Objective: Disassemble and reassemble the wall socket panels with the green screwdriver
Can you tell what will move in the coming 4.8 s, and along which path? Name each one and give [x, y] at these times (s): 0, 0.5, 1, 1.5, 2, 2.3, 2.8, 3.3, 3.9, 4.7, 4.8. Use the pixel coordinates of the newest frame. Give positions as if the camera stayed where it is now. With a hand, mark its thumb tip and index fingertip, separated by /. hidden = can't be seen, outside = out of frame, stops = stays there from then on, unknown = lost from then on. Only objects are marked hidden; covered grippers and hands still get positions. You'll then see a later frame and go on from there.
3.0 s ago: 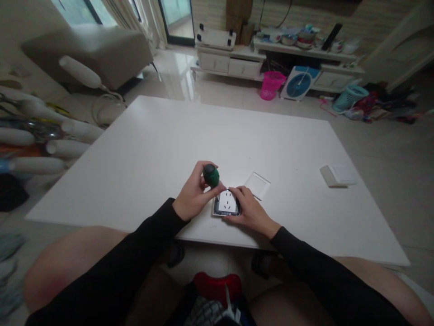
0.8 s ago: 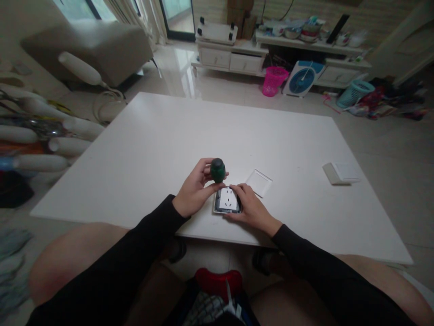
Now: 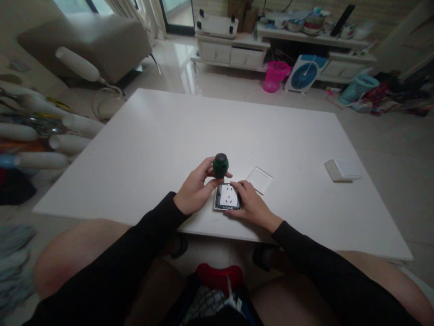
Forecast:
green screwdriver: [220, 170] [212, 176] [220, 172] [214, 172] [220, 173] [214, 172] [218, 172] [215, 169] [222, 176] [216, 165] [209, 160]
left hand: [225, 180]/[225, 164] [228, 180]/[222, 165] [227, 181]/[223, 162] [227, 181]/[221, 170] [222, 182]/[227, 168] [225, 182]/[223, 166] [228, 185]/[220, 163] [222, 179]/[222, 164] [228, 187]/[221, 168] [223, 176]/[213, 162] [217, 169]/[207, 155]

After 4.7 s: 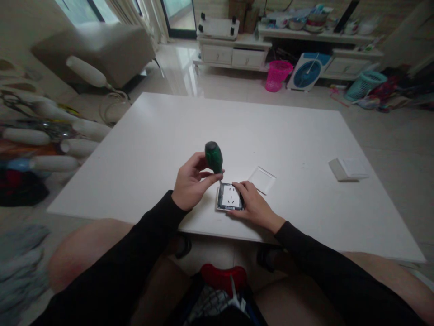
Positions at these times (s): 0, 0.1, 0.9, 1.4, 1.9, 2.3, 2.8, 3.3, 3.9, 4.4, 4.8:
green screwdriver: [216, 166] [210, 161] [192, 167] [190, 166] [186, 174] stops
left hand: [224, 177]/[215, 163] [218, 170]/[209, 156] [191, 172]/[190, 166] [190, 172]/[188, 163] [214, 194]/[215, 174] [222, 209]/[227, 187] [227, 208]/[228, 189] stops
right hand: [230, 212]/[229, 185] [229, 212]/[229, 185] [229, 212]/[229, 185] [229, 212]/[229, 185] [230, 212]/[229, 185] [230, 210]/[232, 181] [231, 211]/[231, 184] [234, 210]/[231, 184] [234, 210]/[231, 185] [236, 212]/[232, 186] [238, 216]/[234, 181]

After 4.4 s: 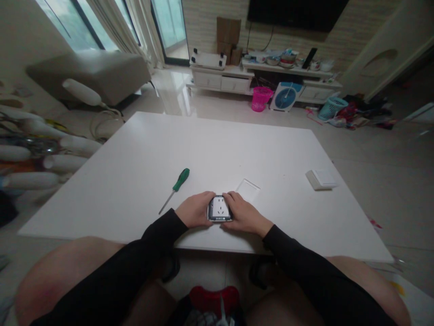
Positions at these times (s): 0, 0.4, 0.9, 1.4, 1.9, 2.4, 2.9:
white square socket cover plate: [248, 191] [248, 191] [245, 190] [244, 184] [230, 199] [225, 201] [222, 209]
left hand: [215, 220]/[216, 202] [214, 221]/[217, 202] [215, 221]/[219, 202] [220, 223]/[220, 188] [225, 204]/[225, 198] [222, 204]/[219, 196] [217, 226]/[221, 195]
right hand: [224, 223]/[220, 197] [226, 227]/[222, 193] [246, 202]/[243, 183] [244, 198]/[244, 169] [228, 215]/[236, 183] [229, 213]/[229, 187] [227, 222]/[222, 199]

